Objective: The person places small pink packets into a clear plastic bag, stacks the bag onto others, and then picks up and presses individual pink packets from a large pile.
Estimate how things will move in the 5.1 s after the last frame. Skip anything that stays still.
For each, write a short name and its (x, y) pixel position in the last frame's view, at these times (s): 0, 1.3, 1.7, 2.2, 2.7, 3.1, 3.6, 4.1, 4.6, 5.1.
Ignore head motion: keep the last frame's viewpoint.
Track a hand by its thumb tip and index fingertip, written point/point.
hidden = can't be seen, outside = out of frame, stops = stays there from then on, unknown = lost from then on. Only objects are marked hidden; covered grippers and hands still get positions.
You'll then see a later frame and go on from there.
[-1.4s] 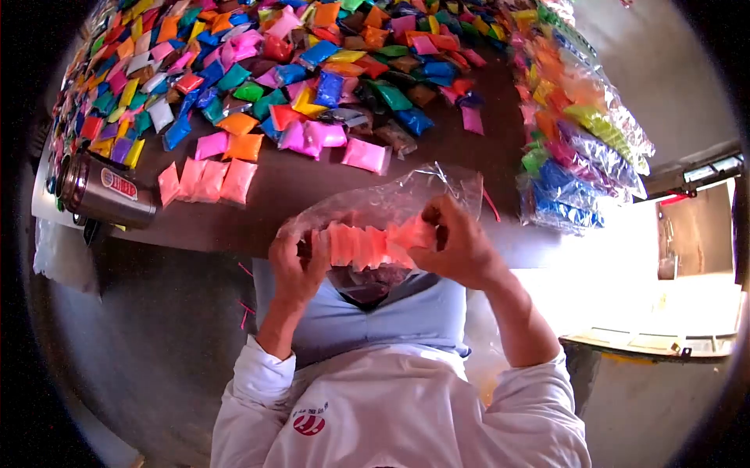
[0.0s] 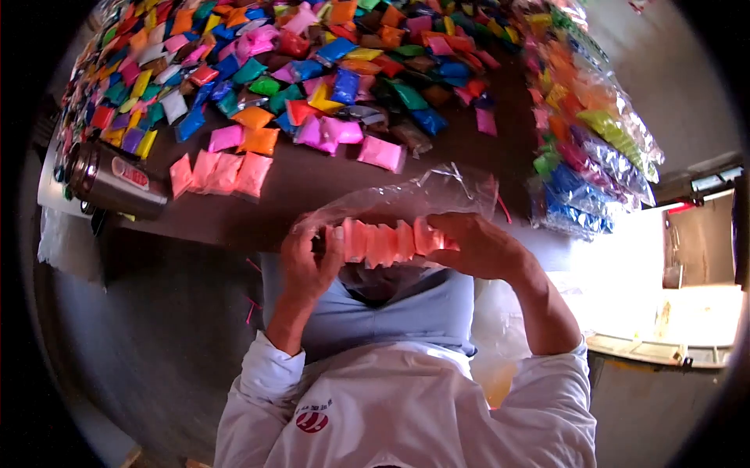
clear plastic bag of pink packets: (389, 234) (380, 245) (363, 269) (385, 243) (396, 233) (404, 238) (399, 236) (398, 240) (372, 260) (387, 267)
pair of salmon pink packets: (239, 174) (216, 173) (221, 176) (421, 189) (458, 235) (453, 240) (445, 242) hidden hidden hidden
left hand: (337, 229)/(330, 216) (343, 236)/(329, 227) (342, 238)/(331, 229) (333, 230)/(327, 233) (334, 231)/(325, 227) (334, 230)/(327, 225) (332, 230)/(322, 226) (326, 232)/(325, 231) (340, 235)/(330, 222) (351, 242)/(342, 224)
right hand: (436, 258)/(421, 220) (241, 180)/(239, 146) (219, 198)/(214, 156) (412, 224)/(424, 155) (454, 242)/(471, 228) (464, 244)/(470, 242) (462, 242)/(463, 242) (525, 197)/(515, 181) (197, 182)/(201, 181) (196, 182)/(196, 172)

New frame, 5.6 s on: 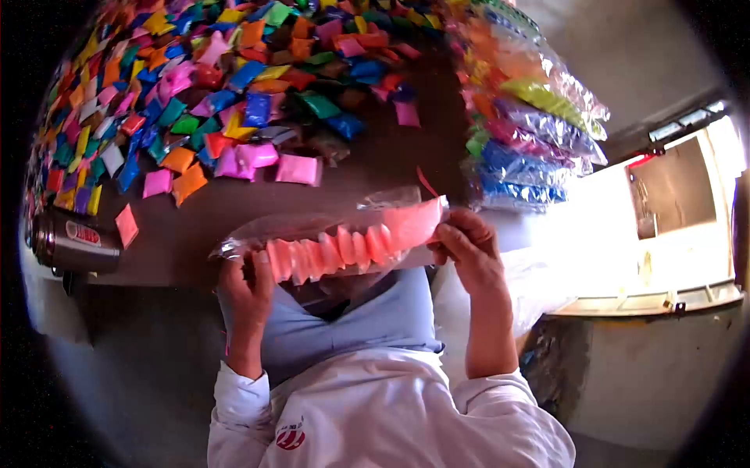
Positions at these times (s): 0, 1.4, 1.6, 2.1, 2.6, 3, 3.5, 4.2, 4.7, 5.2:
clear plastic bag of pink packets: (330, 246) (324, 243) (325, 243) (324, 243) (330, 246) (332, 248) (333, 248) (293, 287) (368, 240) (313, 256)
salmon pink packet: (414, 223) (406, 258) (445, 264) (465, 262) (420, 247) (401, 243) (402, 241) hidden hidden hidden
salmon pink packet: (127, 226) (127, 226) (127, 226) (127, 226) (127, 226) (127, 226) (127, 226) (127, 226) (123, 230) (95, 154)
left hand: (258, 252)/(255, 246) (257, 252)/(250, 247) (254, 252)/(253, 248) (256, 252)/(253, 245) (260, 252)/(257, 253) (262, 254)/(256, 251) (261, 255)/(255, 248) (248, 251)/(231, 249) (290, 262)/(274, 237) (268, 256)/(262, 258)
right hand: (445, 224)/(436, 227) (439, 251)/(428, 246) (463, 247)/(449, 236) (483, 255)/(454, 243) (448, 244)/(458, 238) (416, 249)/(424, 242) (426, 234)/(427, 230) (145, 265)/(142, 253) (125, 239)/(122, 223) (100, 151)/(96, 158)

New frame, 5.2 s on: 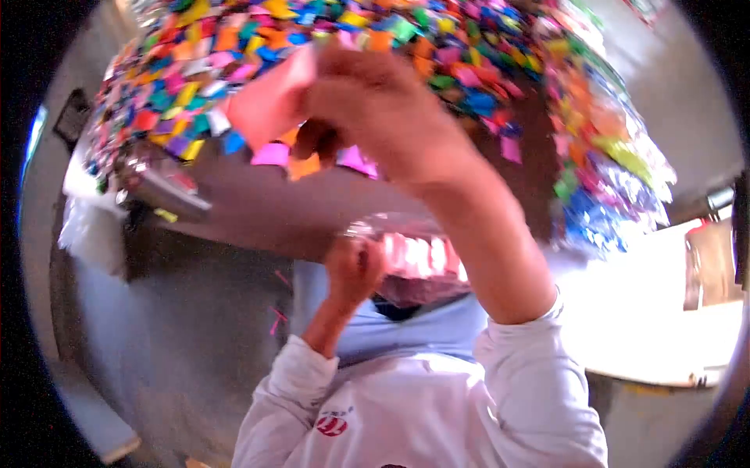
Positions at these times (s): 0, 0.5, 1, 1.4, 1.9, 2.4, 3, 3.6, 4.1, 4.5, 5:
clear plastic bag of pink packets: (416, 255) (436, 253) (433, 252) (423, 253) (425, 251) (420, 252) (421, 252) (428, 251) (426, 235) (423, 223) (428, 216)
salmon pink packet: (272, 99) (525, 268) (489, 278) (454, 259) (460, 248) (452, 250) hidden hidden hidden hidden hidden
left hand: (374, 247)/(368, 247) (375, 241)/(367, 239) (372, 243)/(366, 241) (373, 243)/(366, 241) (374, 246)/(368, 238) (376, 246)/(369, 239) (373, 238)/(365, 239) (368, 231)/(360, 237) (362, 210)/(362, 221) (360, 200)/(358, 211) (364, 191)/(358, 207)
right hand: (300, 98)/(283, 104) (544, 266)/(533, 260) (499, 283)/(499, 263) (465, 258)/(468, 257) (462, 247)/(475, 243) (456, 250)/(465, 244) (456, 252)/(463, 251) (458, 292)/(455, 259) (460, 246)/(453, 235) (415, 257)/(418, 211) (394, 244)/(397, 212)

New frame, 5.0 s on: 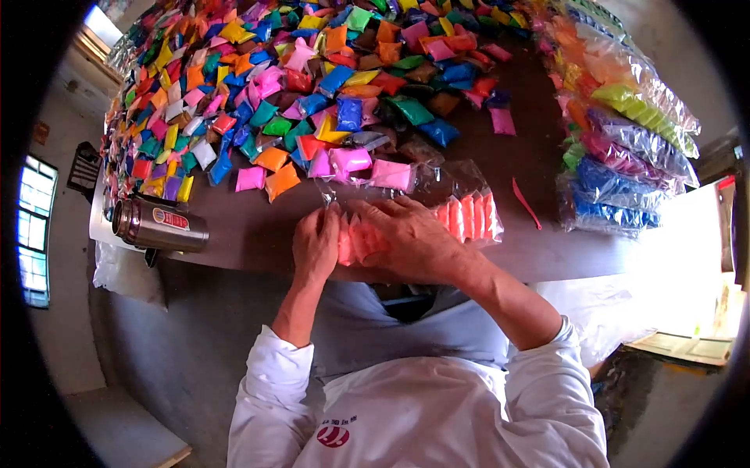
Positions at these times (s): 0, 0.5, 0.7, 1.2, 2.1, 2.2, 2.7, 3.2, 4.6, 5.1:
clear plastic bag of pink packets: (404, 219) (429, 214) (437, 212) (443, 212) (417, 231) (412, 230) (423, 226) (424, 231) (409, 234) (433, 233)
left hand: (332, 203)/(336, 217) (332, 209)/(332, 217) (338, 214)/(331, 217) (365, 212)/(363, 215) (365, 215)/(357, 228) (365, 215)/(357, 227) (365, 214)/(358, 227) (364, 213)/(357, 228) (376, 212)/(365, 221) (399, 212)/(382, 219)
right hand: (363, 257)/(362, 222) (370, 252)/(369, 234) (370, 255)/(371, 233) (379, 245)/(383, 220) (437, 221)/(439, 186) (415, 228)/(416, 193) (473, 172)/(469, 164) (469, 220)/(467, 209) (414, 240)/(412, 233) (446, 200)/(440, 183)

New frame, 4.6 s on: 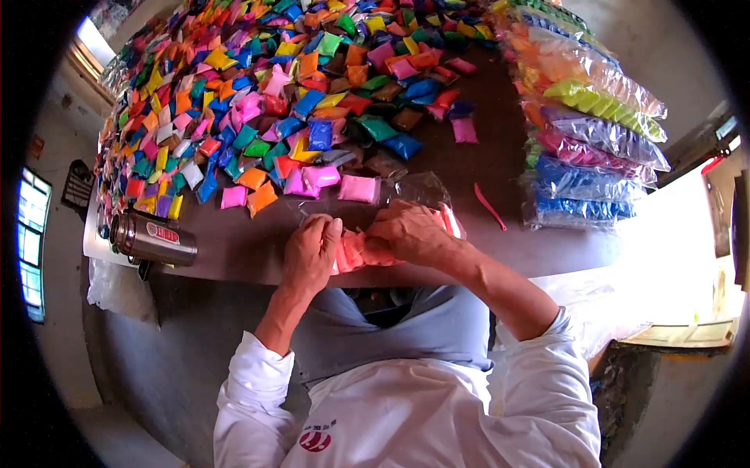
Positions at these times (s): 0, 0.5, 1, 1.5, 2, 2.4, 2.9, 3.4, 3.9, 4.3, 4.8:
clear plastic bag of pink packets: (373, 240) (394, 238) (394, 240) (392, 239) (392, 238) (390, 245) (383, 242) (387, 239) (384, 247) (378, 246) (362, 242)
left hand: (339, 221)/(333, 230) (363, 221)/(349, 228) (362, 222)/(349, 234) (364, 223)/(350, 235) (366, 225)/(352, 237) (366, 222)/(354, 235) (369, 222)/(359, 229) (371, 221)/(369, 214) (369, 226)/(365, 230) (363, 232)/(360, 227) (297, 212)/(303, 223)
right hand: (379, 246)/(377, 240) (402, 206)/(396, 191) (435, 229)/(434, 215) (423, 221)/(422, 217) (414, 211)/(415, 206) (395, 225)/(396, 223) (374, 191)/(372, 180) (376, 195)/(381, 189) (383, 227)/(384, 220) (383, 233)/(383, 222) (385, 233)/(380, 227)

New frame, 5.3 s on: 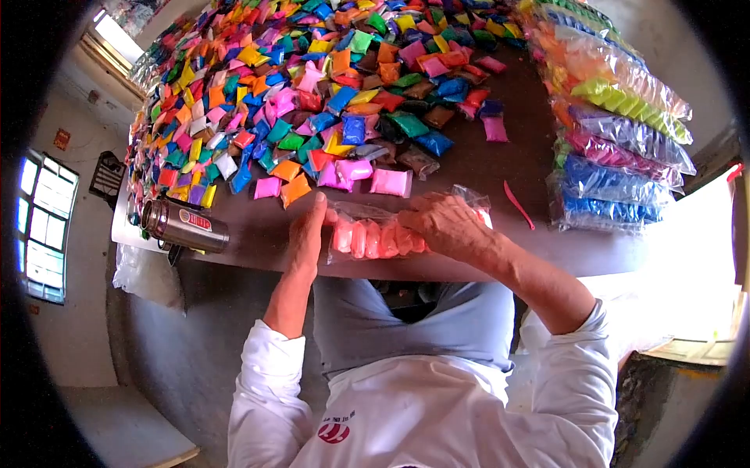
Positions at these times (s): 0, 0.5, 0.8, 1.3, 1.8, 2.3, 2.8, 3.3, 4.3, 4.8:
clear plastic bag of pink packets: (393, 234) (391, 236) (396, 236) (405, 235) (415, 232) stops
left hand: (316, 196)/(330, 218) (324, 219)/(325, 227) (333, 243)/(333, 241) stops
right hand: (422, 232)/(413, 226) (419, 231)/(412, 226) (420, 234)/(411, 225) (462, 213)/(465, 198) (480, 189)/(478, 185) (492, 185)/(488, 174) (479, 196)/(473, 178) (489, 181)/(481, 176) (494, 205)/(492, 206) (502, 198)/(498, 207)

